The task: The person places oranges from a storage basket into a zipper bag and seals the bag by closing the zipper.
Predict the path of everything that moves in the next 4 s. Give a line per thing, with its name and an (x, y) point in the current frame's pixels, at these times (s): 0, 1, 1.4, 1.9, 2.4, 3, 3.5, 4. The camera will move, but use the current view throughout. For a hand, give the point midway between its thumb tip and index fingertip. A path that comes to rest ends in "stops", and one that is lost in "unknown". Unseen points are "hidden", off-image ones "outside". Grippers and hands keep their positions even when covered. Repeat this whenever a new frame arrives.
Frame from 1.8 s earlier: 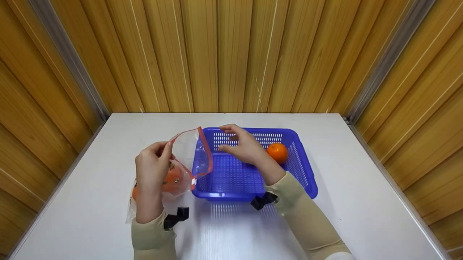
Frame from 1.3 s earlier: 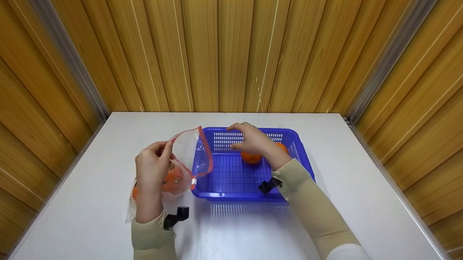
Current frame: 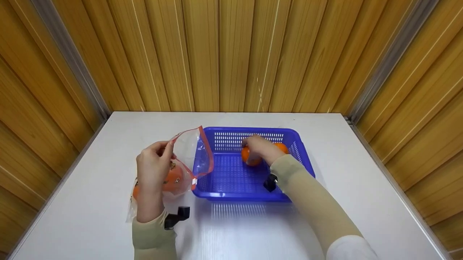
orange: (252, 155) (244, 148) (242, 141) (231, 140) (208, 152) (196, 162) (181, 163) (180, 164)
right hand: (249, 157) (243, 150) (241, 140) (233, 138) (208, 150) (199, 159) (201, 158) (203, 156)

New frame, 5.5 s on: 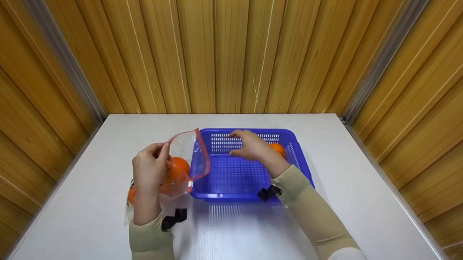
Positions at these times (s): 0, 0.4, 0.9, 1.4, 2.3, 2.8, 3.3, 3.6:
orange: (275, 153) (275, 153) (275, 153) (273, 155) (268, 151) (259, 147) (250, 146) hidden
right hand: (234, 148) (248, 147) (264, 150) (271, 155) (267, 152) (259, 146) (251, 144) unknown

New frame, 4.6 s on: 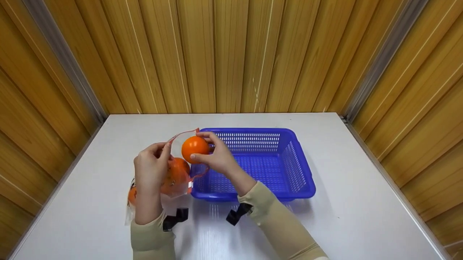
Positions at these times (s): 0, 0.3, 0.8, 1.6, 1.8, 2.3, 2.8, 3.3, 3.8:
orange: (177, 170) (177, 172) (173, 181) (172, 185) (170, 186) (170, 187) (169, 189) (168, 191) hidden
orange: (195, 149) (189, 149) (171, 155) (175, 156) (176, 156) (175, 156) (173, 154) (172, 155) hidden
left hand: (175, 146) (174, 147) (174, 147) (178, 146) (175, 145) (181, 135) (195, 129) (198, 134) unknown
right hand: (197, 147) (194, 148) (203, 159) (190, 196) (190, 197) (189, 201) (189, 203) (189, 205) unknown

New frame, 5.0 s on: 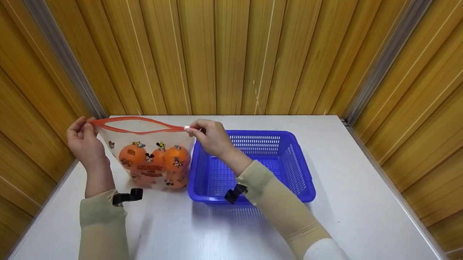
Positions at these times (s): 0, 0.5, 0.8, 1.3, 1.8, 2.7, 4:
left hand: (90, 122) (178, 122) (193, 131) (191, 130) (179, 130) (149, 127) unknown

